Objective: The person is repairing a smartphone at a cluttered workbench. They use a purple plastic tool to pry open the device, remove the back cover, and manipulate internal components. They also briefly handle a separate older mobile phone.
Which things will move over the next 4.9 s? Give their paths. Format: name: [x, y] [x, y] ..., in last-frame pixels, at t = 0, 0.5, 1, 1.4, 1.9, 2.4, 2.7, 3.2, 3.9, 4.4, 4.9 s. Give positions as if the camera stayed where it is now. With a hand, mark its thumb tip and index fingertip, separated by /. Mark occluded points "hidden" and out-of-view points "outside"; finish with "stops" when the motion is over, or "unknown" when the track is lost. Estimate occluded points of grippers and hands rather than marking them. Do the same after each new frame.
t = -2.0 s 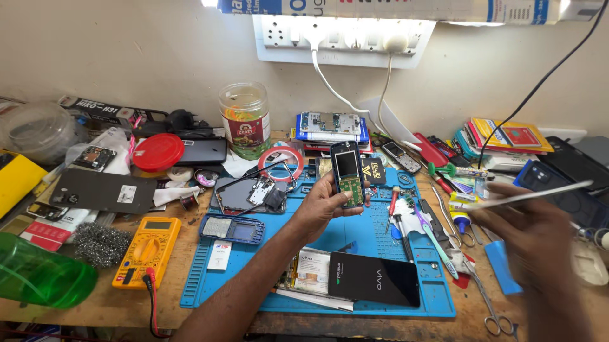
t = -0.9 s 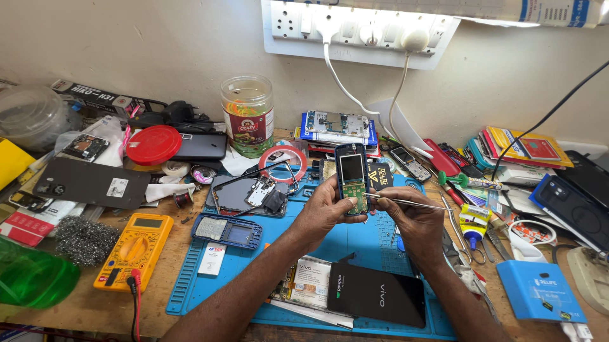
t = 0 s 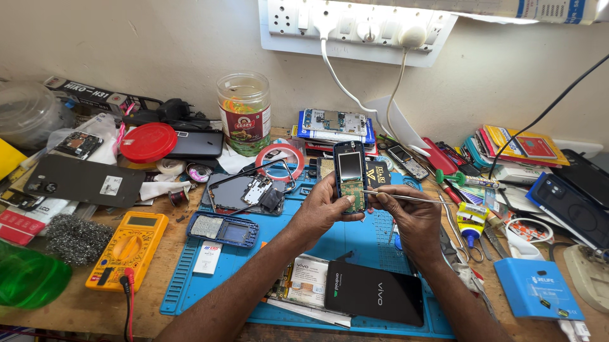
metal tweezers: [403, 197] [402, 195] [401, 205] [397, 207] [395, 205] [397, 205] [397, 208] [396, 211] [395, 209] [395, 206] [402, 204]
left hand: [354, 196]/[358, 179] [354, 195]/[358, 180] [328, 172]/[357, 174] [331, 172]/[362, 180] [331, 174]/[359, 180] [329, 172]/[357, 177] [316, 162]/[354, 167] [314, 159]/[353, 165] [314, 161]/[349, 165] [314, 159]/[352, 164] [323, 165]/[356, 174]
right hand: [383, 198]/[381, 190] [384, 197]/[382, 187] [374, 206]/[377, 193] [370, 209]/[372, 195] [371, 208]/[373, 195] [372, 209]/[374, 196] [367, 212]/[369, 199] [363, 216]/[364, 203] [363, 214]/[363, 202] [368, 212]/[368, 198] [374, 206]/[377, 191]

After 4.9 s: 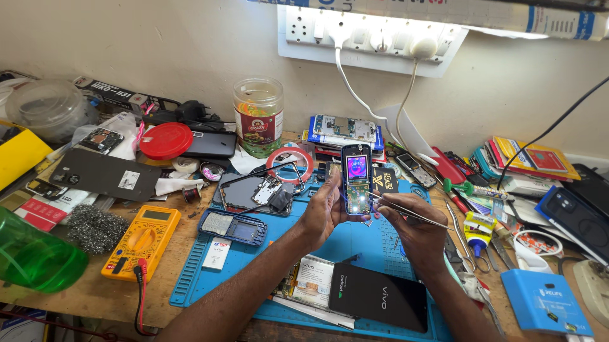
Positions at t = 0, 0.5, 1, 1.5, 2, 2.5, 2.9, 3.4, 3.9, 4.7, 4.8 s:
left hand: [332, 169]/[365, 179] [336, 174]/[366, 182] [336, 175]/[365, 181] [336, 175]/[362, 180] [335, 175]/[364, 182] [354, 202]/[366, 181] [363, 202]/[367, 181] stops

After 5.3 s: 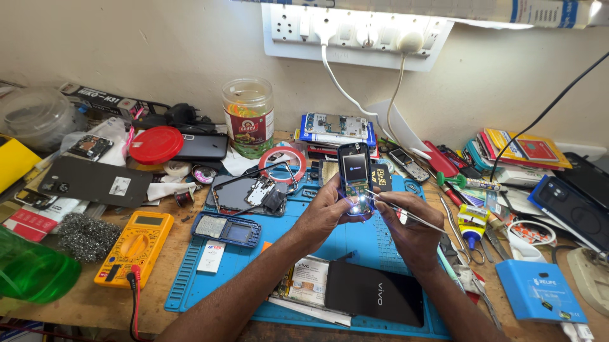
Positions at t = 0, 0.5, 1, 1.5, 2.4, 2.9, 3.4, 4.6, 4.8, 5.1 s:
opened blue keypad phone: [355, 180] [355, 180] [351, 177] [351, 177] [350, 176] [348, 176] [345, 173] stops
metal tweezers: [404, 211] [405, 211] [404, 210] [404, 210] [403, 207] [410, 204] [399, 217] [391, 229] stops
left hand: [359, 196]/[363, 175] [355, 200]/[361, 177] [353, 197]/[359, 175] [353, 196]/[358, 175] [352, 197]/[356, 177] [345, 186]/[354, 173] [321, 171]/[346, 171] [318, 158]/[359, 170] stops
right hand: [376, 206]/[380, 194] [375, 206]/[379, 194] [377, 205]/[379, 195] [377, 205]/[378, 195] [375, 203]/[374, 194] [385, 200]/[384, 189] [380, 208]/[377, 194] [368, 219]/[371, 206] stops

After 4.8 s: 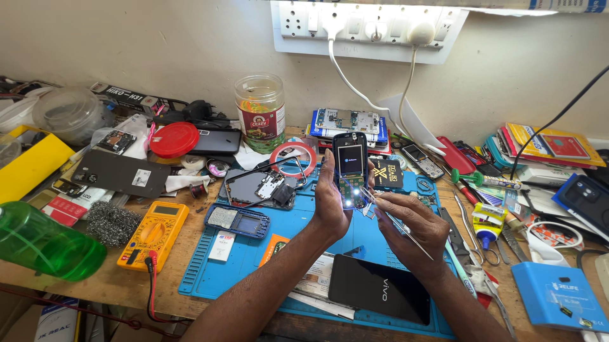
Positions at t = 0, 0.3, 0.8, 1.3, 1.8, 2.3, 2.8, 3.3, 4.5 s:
left hand: [326, 152]/[368, 164] [327, 151]/[368, 163] [328, 151]/[366, 160] [329, 151]/[359, 149] [328, 149]/[367, 157] stops

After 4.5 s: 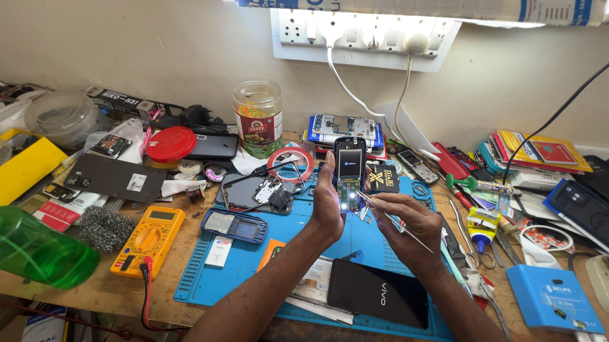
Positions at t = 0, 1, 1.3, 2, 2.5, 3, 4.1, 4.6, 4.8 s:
opened blue keypad phone: [349, 175] [350, 175] [349, 175] [319, 154] [303, 161] [308, 164] [329, 218] stops
metal tweezers: [395, 221] [395, 223] [395, 222] [436, 200] [391, 220] [358, 236] stops
left hand: [326, 155]/[361, 164] [326, 155]/[361, 165] [326, 157]/[360, 165] [292, 132]/[328, 138] [276, 141]/[313, 147] [283, 145]/[321, 151] [336, 204]/[331, 198] [336, 200]/[332, 189] [339, 199]/[335, 182]
right hand: [373, 214]/[372, 201] [372, 215]/[372, 203] [372, 215]/[373, 202] [413, 185]/[417, 173] [374, 217]/[377, 217] [380, 217]/[369, 209] [385, 200]/[383, 188] [367, 287]/[367, 254] outside/[341, 287]

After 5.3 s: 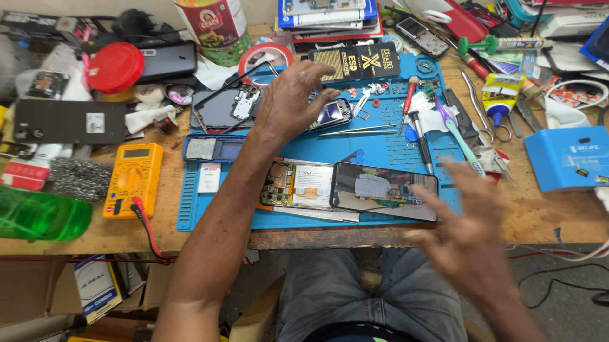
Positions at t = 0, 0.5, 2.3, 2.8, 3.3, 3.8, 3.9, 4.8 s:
steel scissors: hidden hidden [481, 278] [495, 274] [519, 266] [569, 250] [541, 207] [531, 164]
left hand: [337, 96]/[332, 75] [332, 211]/[342, 134] unknown
right hand: [403, 236]/[412, 188] [422, 247]/[437, 198] [468, 276]/[467, 273] [447, 284]/[456, 272] [479, 296]/[476, 287] [558, 263]/[559, 243] [527, 216]/[537, 203] [343, 236]/[364, 185]

